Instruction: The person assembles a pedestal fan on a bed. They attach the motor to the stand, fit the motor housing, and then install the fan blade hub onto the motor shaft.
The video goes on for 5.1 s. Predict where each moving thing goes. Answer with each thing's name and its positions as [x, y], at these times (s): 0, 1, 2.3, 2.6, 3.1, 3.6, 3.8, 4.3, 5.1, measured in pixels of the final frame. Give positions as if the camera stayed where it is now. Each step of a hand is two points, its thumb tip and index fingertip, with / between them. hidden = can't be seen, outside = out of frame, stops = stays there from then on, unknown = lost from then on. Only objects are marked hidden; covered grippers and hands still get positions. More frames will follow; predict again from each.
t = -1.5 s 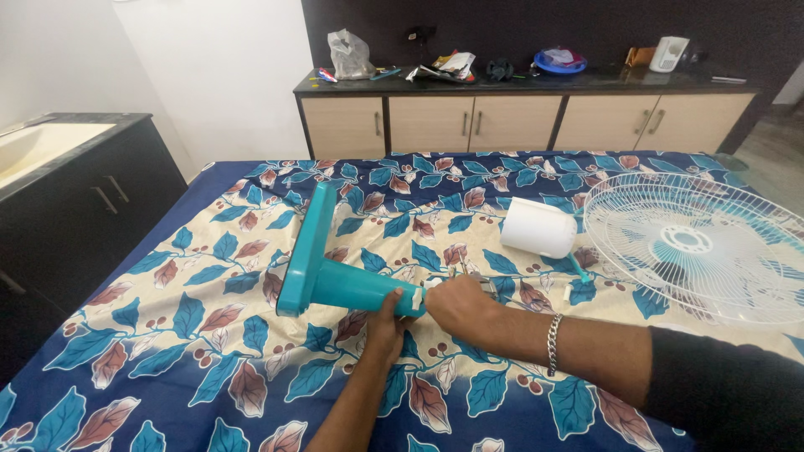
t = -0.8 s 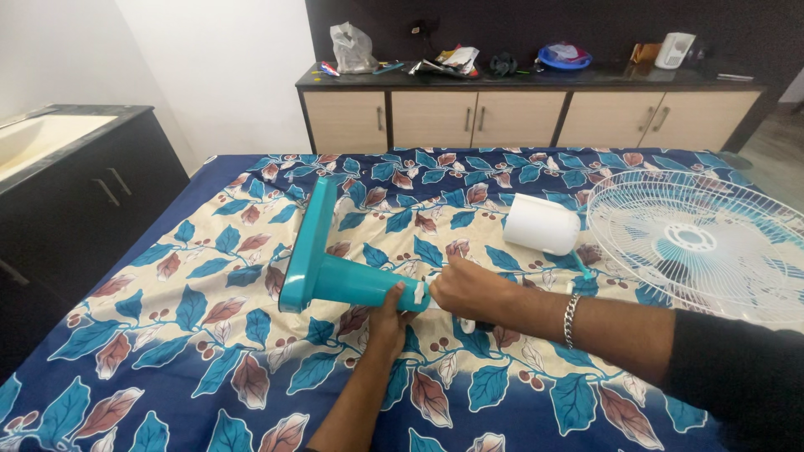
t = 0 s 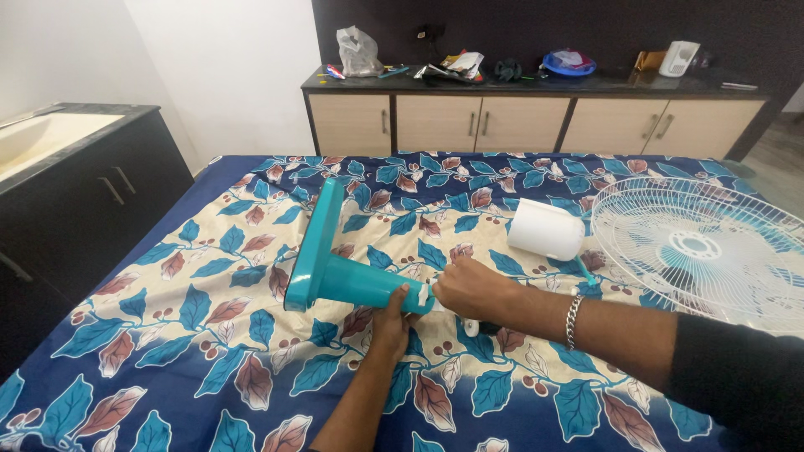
teal fan stand with motor: [344, 279] [344, 277] [344, 280] [340, 283] [336, 287] [340, 286] [336, 284] [330, 278] [305, 259]
yellow screwdriver: hidden [438, 299] [548, 283] [567, 293] [578, 302] [590, 312] stops
left hand: [403, 288]/[401, 283] [403, 287]/[399, 282] [400, 288]/[399, 285] [394, 285]/[397, 285] [395, 309]/[396, 324] [398, 328]/[409, 282] [393, 322]/[405, 287] [401, 310]/[412, 267] [384, 281]/[393, 244]
right hand: [452, 295]/[456, 291] [449, 302]/[453, 294] [539, 293]/[546, 278] [563, 306]/[569, 291] [546, 300]/[566, 288] [480, 282]/[481, 293] [479, 286]/[483, 291] [484, 328]/[482, 312] [472, 305]/[476, 250]

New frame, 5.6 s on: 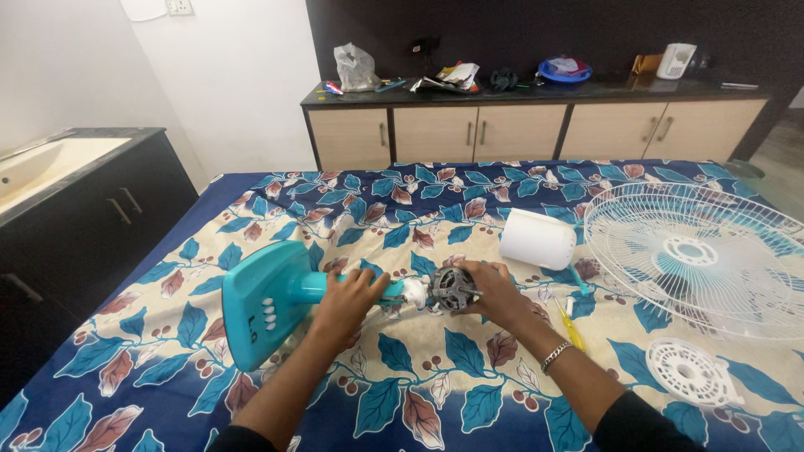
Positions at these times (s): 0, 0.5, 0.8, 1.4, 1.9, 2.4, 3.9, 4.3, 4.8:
teal fan stand with motor: [299, 290] [301, 287] [298, 288] [298, 292] [306, 293] [304, 295] [374, 235] [322, 254] [307, 263]
small white plastic pin: [569, 305] [569, 305] [569, 305] [569, 305] [569, 305] [569, 305] [569, 305] [572, 306] [488, 319]
left hand: [347, 321]/[383, 278] [353, 309]/[381, 278] [347, 326]/[378, 284] [350, 320]/[383, 281] [418, 349]/[437, 280] [404, 339]/[415, 301] [408, 303]/[437, 305] [386, 312]/[412, 300] [379, 327]/[407, 296]
right hand: [454, 316]/[458, 267] [457, 328]/[459, 283] [459, 333]/[459, 292] [483, 342]/[482, 293] [547, 266]/[569, 237] [481, 308]/[481, 312] [567, 311]/[576, 299] [560, 306]/[566, 290] [480, 317]/[484, 313]

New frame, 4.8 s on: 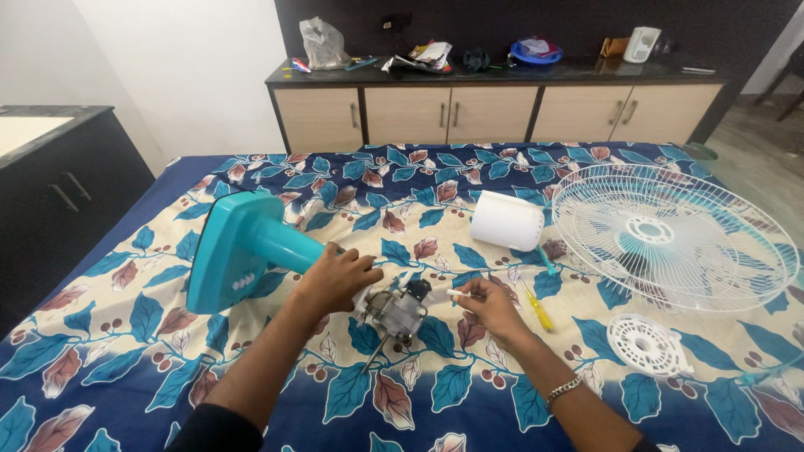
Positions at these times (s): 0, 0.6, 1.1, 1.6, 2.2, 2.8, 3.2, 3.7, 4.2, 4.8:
small white plastic pin: [457, 294] [439, 293] stops
right hand: [450, 292]/[454, 289] [439, 295]/[446, 287] [437, 302]/[441, 286] [433, 303]/[438, 289] [435, 295]/[434, 297] [436, 296]/[434, 291] [435, 299]/[435, 293] [435, 293]/[432, 287] [440, 284]/[438, 284] [435, 285]/[434, 273]

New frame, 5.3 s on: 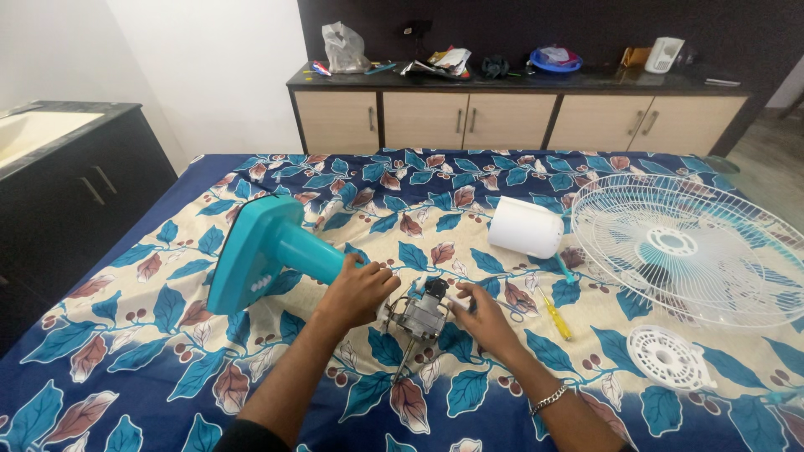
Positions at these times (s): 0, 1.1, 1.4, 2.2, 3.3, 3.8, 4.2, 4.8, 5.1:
right hand: [450, 300]/[455, 285] [456, 290]/[450, 304] [447, 301]/[454, 286] [451, 304]/[451, 290] stops

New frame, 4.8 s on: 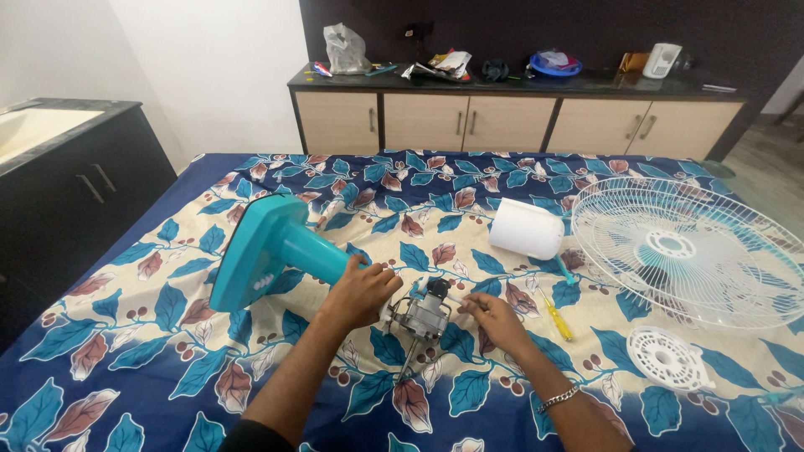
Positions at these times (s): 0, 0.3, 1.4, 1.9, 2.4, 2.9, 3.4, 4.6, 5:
teal fan stand with motor: [291, 246] [292, 246] [292, 244] [294, 238] [303, 231] [321, 227] [319, 231] [303, 223] [305, 222]
white cylindrical motor housing: [526, 229] [526, 229] [526, 229] [520, 228] [505, 221] [501, 303] [485, 320] [530, 288] [484, 304]
left hand: [372, 301]/[394, 284] [374, 302]/[394, 284] [374, 299]/[395, 280] [371, 301]/[395, 279] [367, 308]/[404, 267] [387, 295]/[366, 297] [421, 292]/[392, 285] [416, 281]/[384, 268] [420, 286]/[385, 273]
right hand: [458, 297]/[454, 296] [458, 302]/[457, 294] [485, 270]/[535, 227] [519, 261]/[531, 190] [536, 222]/[508, 230] [537, 274]/[506, 309] [501, 344]/[524, 265] [574, 274]/[541, 277] [516, 299]/[515, 276]

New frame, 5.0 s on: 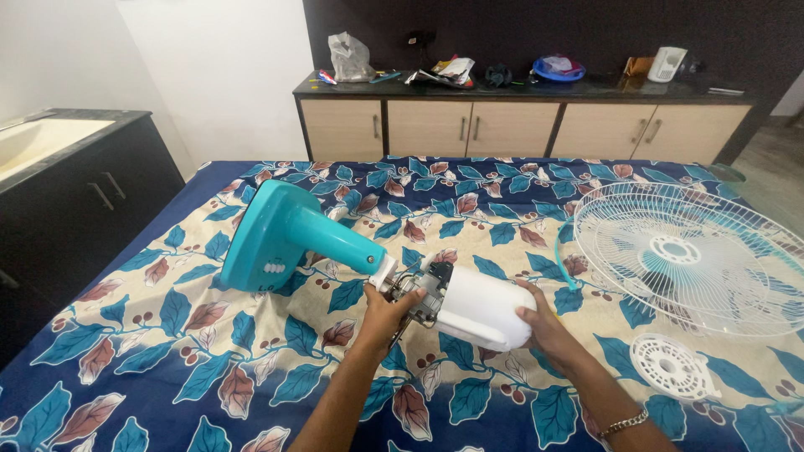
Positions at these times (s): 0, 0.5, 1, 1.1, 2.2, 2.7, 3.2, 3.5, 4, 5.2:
teal fan stand with motor: [305, 230] [303, 229] [310, 227] [309, 226] [319, 229] [328, 234] [327, 238] [308, 247] [314, 234] [308, 226]
white cylindrical motor housing: [485, 310] [519, 305] [479, 296] [476, 294] [473, 305] [455, 320] [448, 319] [436, 321] [431, 314] [418, 303]
left hand: [419, 292]/[386, 279] [414, 288]/[385, 280] [410, 291]/[384, 275] [407, 290]/[380, 273] [417, 325]/[384, 288] [414, 327]/[375, 289] [393, 295]/[390, 289] [356, 271]/[363, 274] [363, 248]/[369, 255] [351, 235]/[353, 247]
right hand: [516, 305]/[516, 281] [529, 353]/[544, 279] [487, 335]/[504, 261] [512, 281]/[483, 273] [493, 312]/[497, 259] [474, 316]/[473, 280] [472, 301]/[465, 276] [457, 308]/[450, 277] [460, 279]/[439, 267] [449, 277]/[431, 257]

